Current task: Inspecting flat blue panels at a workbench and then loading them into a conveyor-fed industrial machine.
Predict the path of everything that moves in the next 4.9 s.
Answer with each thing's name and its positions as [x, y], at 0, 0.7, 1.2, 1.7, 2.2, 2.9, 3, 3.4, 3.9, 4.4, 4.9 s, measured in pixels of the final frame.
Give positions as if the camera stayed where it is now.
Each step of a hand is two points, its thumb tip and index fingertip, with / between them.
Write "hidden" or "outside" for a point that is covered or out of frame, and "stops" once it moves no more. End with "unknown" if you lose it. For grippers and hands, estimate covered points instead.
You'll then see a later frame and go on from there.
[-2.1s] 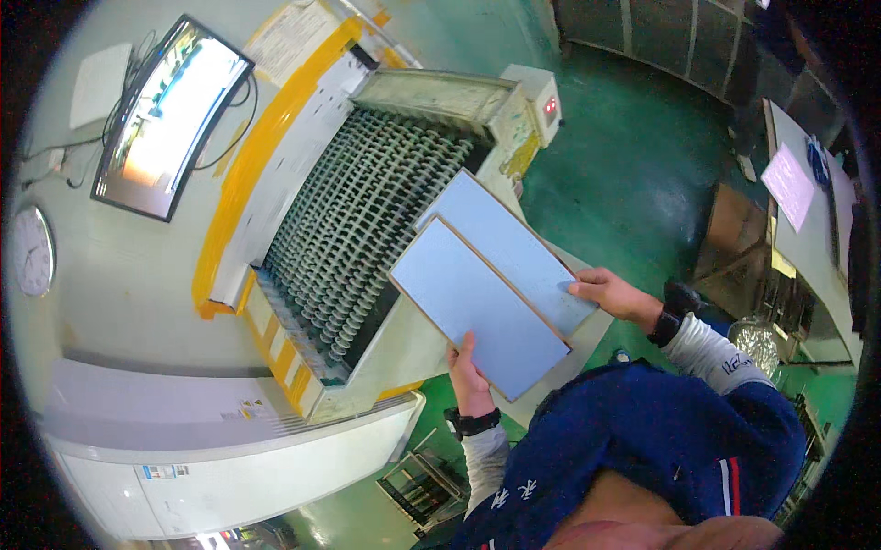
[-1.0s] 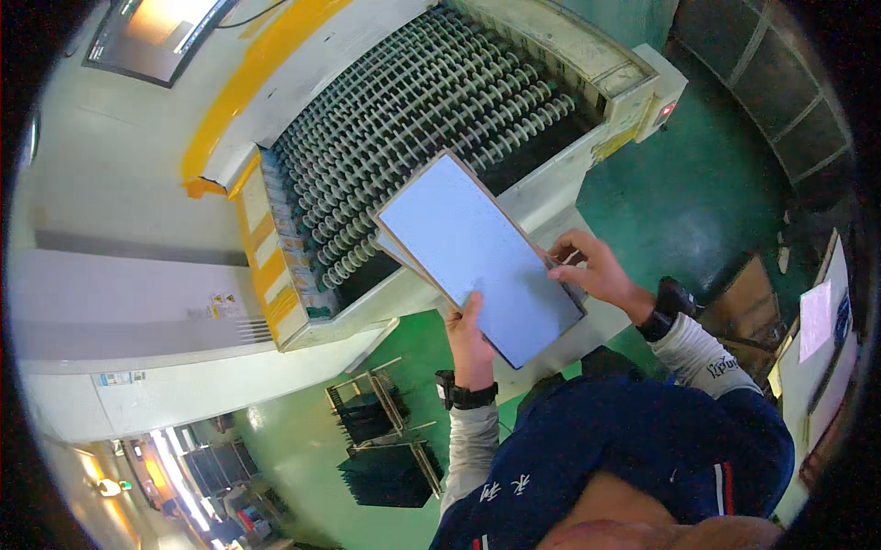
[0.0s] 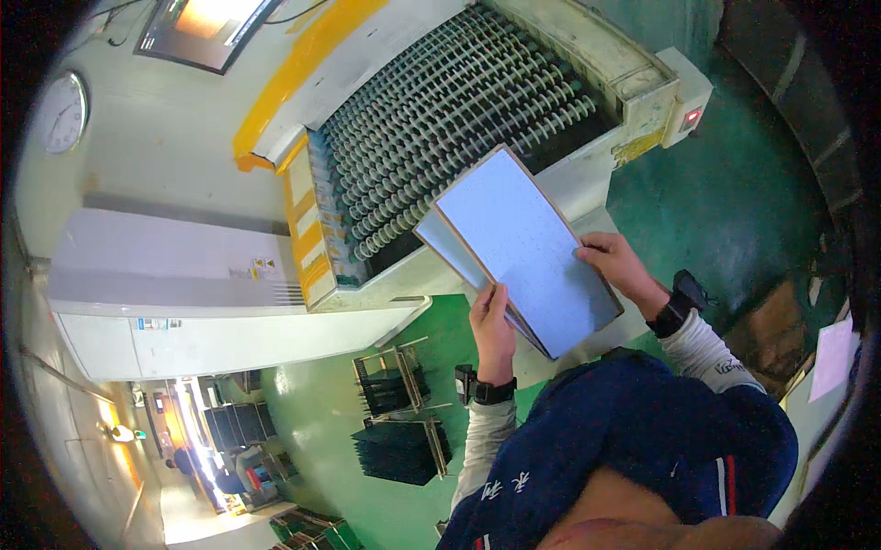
flat blue panel: hidden hidden [500, 250] [505, 253] [503, 254] [519, 246] [519, 247] [517, 240] [520, 252] stops
flat blue panel: [527, 250] [519, 248] [538, 218] [553, 216] [549, 217] hidden hidden hidden hidden hidden hidden
left hand: [500, 287]/[506, 285] [486, 282]/[488, 277] [484, 286]/[488, 284] [480, 282]/[485, 280] [482, 286]/[486, 282] [490, 288]/[498, 283] [491, 289]/[498, 283] [491, 285]/[497, 281] [488, 289]/[494, 284] [488, 289]/[489, 282] [484, 285]/[488, 279]
right hand: [581, 253]/[577, 255] [561, 255]/[555, 253] [556, 241]/[564, 246] [573, 232]/[570, 233] [561, 233]/[554, 211] [556, 246]/[555, 244] [557, 245]/[554, 245] [560, 246]/[555, 247] [562, 241]/[557, 244] stops

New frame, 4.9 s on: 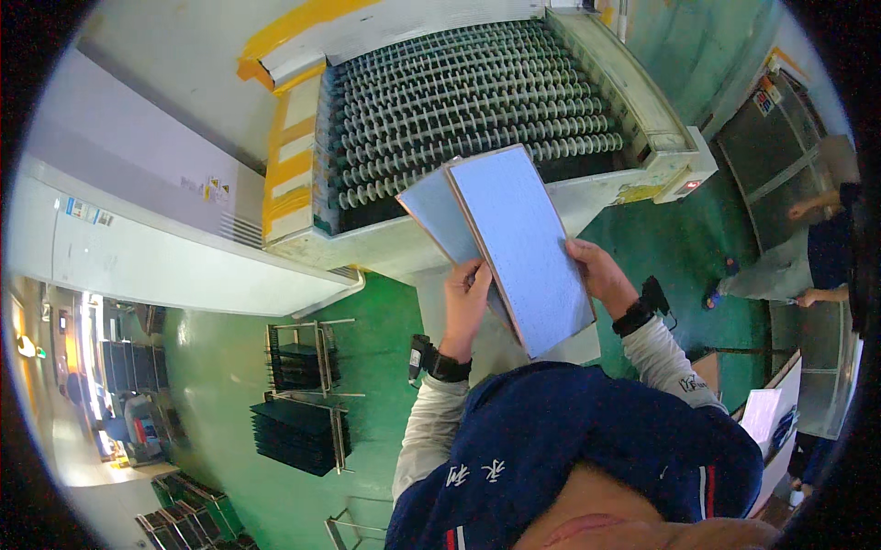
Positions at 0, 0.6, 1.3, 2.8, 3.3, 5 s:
flat blue panel: [520, 247] [529, 246] [565, 184] [510, 107] [507, 84] [490, 27]
flat blue panel: hidden [469, 224] [505, 161] [464, 115] [455, 85] [434, 59]
flat blue panel: [440, 220] [428, 222] [436, 232] [402, 156] [403, 182] [441, 222]
flat blue panel: hidden hidden [357, 219] [340, 118] [336, 142] [362, 182]
left hand: [487, 267]/[488, 263] [485, 274]/[483, 272] [403, 250]/[411, 255] [366, 143]/[372, 151] [357, 188]/[369, 190] [397, 242]/[409, 248]
right hand: [570, 243]/[552, 246] [573, 243]/[560, 243] [596, 195]/[583, 198] [533, 111]/[530, 115] [521, 104]/[519, 104] [479, 117]/[484, 96]

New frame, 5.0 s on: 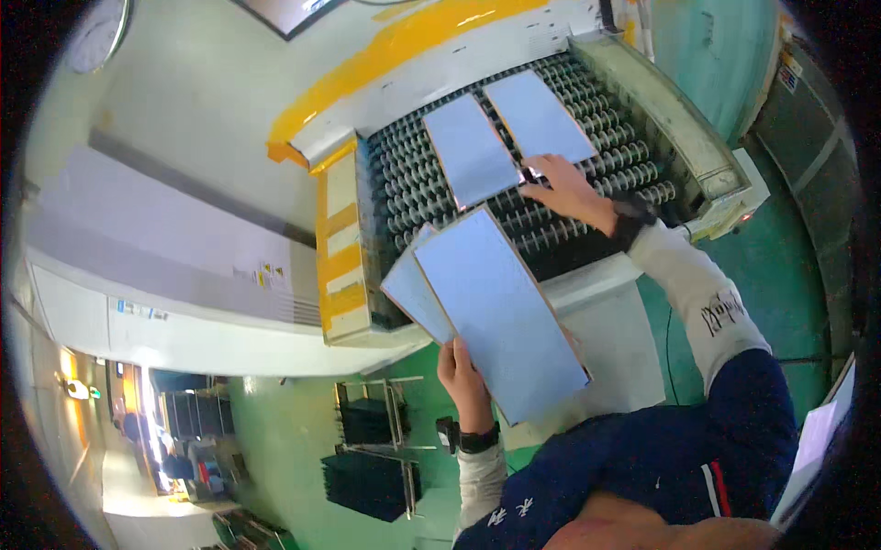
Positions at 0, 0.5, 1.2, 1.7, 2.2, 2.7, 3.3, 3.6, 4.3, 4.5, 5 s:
flat blue panel: [471, 150] [455, 124] [455, 124] [455, 124] [455, 124] [455, 124] [455, 124] [455, 124] [455, 124] [455, 124] hidden
flat blue panel: [501, 313] [534, 308] [629, 247] [601, 230] [583, 215] [579, 205] [550, 181] stops
flat blue panel: [416, 289] [447, 282] [517, 302] [519, 254] [507, 235] [502, 225] [496, 206] [496, 206] [480, 191] [473, 178] [449, 172]
left hand: [458, 341]/[471, 344] [492, 325]/[499, 321] [495, 312]/[474, 287] [496, 261]/[469, 237] [507, 261]/[486, 238] [502, 255]/[482, 231] [551, 353]/[549, 343] [548, 420]/[546, 424] [531, 428]/[529, 427] [522, 441]/[521, 440] [537, 447]/[538, 449]
right hand: [528, 191]/[530, 164] [597, 353]/[592, 348] [669, 294]/[654, 298] [649, 266]/[642, 265] [637, 254]/[632, 257] [643, 251]/[640, 256] [627, 336]/[625, 343] [611, 373]/[610, 379] [504, 260]/[499, 231] [493, 242]/[491, 215] [526, 330]/[518, 313]

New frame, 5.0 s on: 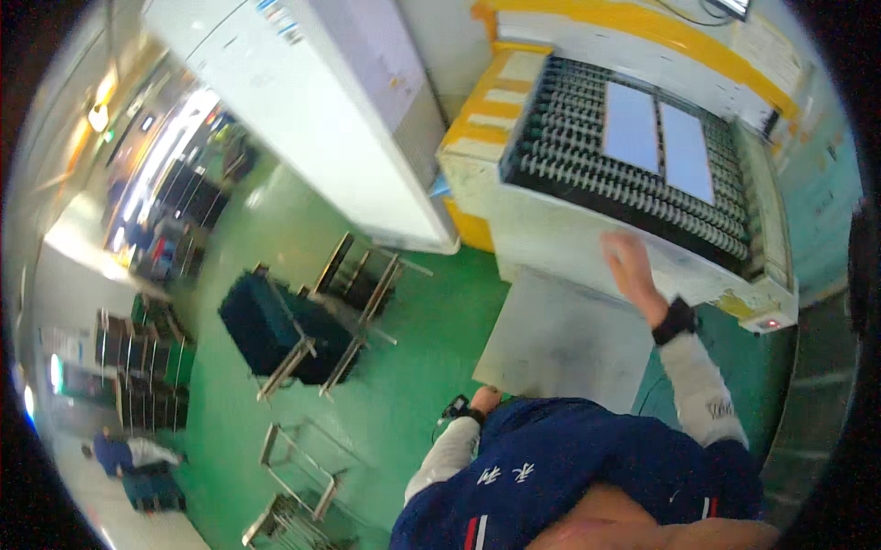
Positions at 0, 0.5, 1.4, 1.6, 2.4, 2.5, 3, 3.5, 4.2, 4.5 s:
left hand: [501, 394]/[498, 398] [500, 434]/[496, 432] [446, 452]/[447, 452] [435, 452]/[437, 453] [416, 461]/[418, 462] [405, 452]/[408, 455] [379, 430]/[381, 433] [347, 410]/[352, 412] [336, 400]/[341, 404] [348, 387]/[352, 392]
right hand: [606, 256]/[608, 239] [603, 414]/[604, 416] [565, 408]/[569, 403] [512, 394]/[519, 397] [471, 381]/[478, 379] [463, 371]/[469, 368] [466, 360]/[476, 357] [437, 354]/[444, 352] [406, 366]/[412, 364] [405, 351]/[412, 353]

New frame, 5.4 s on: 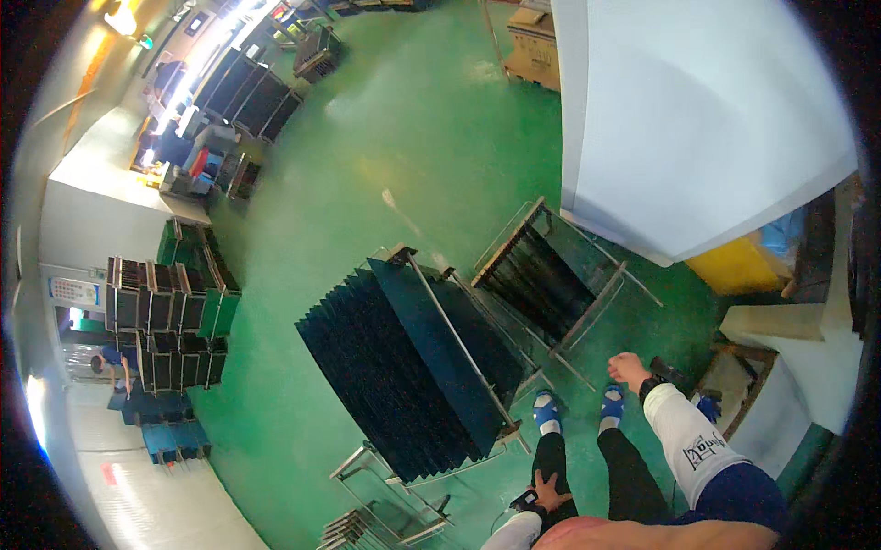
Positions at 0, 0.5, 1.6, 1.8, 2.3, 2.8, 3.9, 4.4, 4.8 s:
small metal rack of dark panels: [546, 279] [546, 279] [578, 295] [599, 316] [633, 350] [642, 349] [647, 367] [670, 397] [719, 436]
left hand: [571, 495]/[555, 472] [564, 486]/[550, 466] [560, 486]/[548, 467] [559, 487]/[548, 466] [561, 487]/[553, 469] [594, 352]/[580, 347] [570, 336]/[574, 348] [586, 345]/[589, 366] [657, 341]/[652, 369]
right hand: [611, 360]/[611, 365] [588, 327]/[588, 333] [622, 340]/[618, 347] [644, 360]/[642, 367] [669, 396]/[665, 403] [674, 399]/[673, 403] [695, 406]/[690, 417] [714, 453]/[703, 465] [731, 515]/[711, 525]

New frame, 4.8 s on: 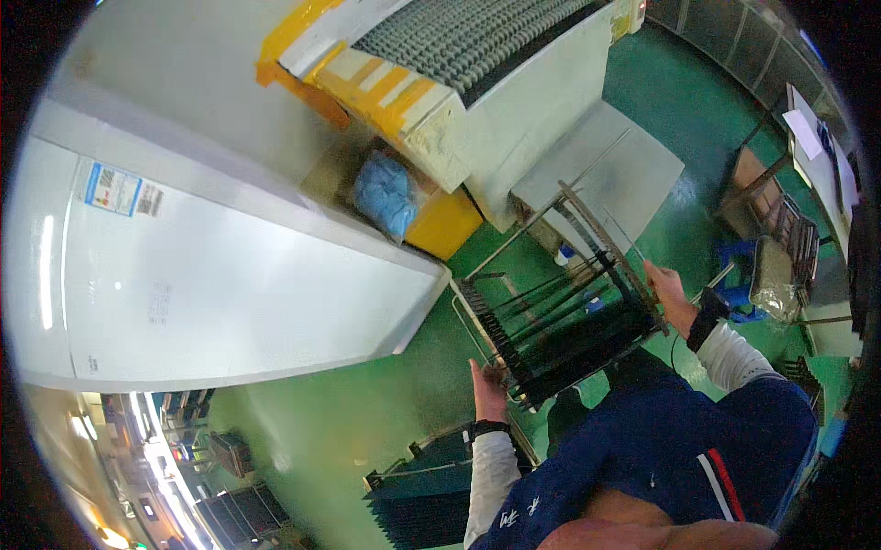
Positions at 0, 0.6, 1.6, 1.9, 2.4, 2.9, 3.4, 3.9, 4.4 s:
small metal rack of dark panels: [557, 305] [607, 181] [602, 148] stops
left hand: [471, 361]/[492, 362] [538, 250]/[557, 253] [566, 296]/[572, 298] [578, 358]/[570, 355] [582, 396]/[572, 395] [614, 350]/[601, 345] [633, 345]/[625, 350] stops
right hand: [648, 264]/[652, 285] [665, 156]/[669, 173] [648, 137]/[648, 141] [639, 245]/[638, 243] [601, 283]/[597, 280] [610, 156]/[600, 131] [597, 145]/[588, 124] [587, 135]/[579, 117] [585, 138]/[578, 119]

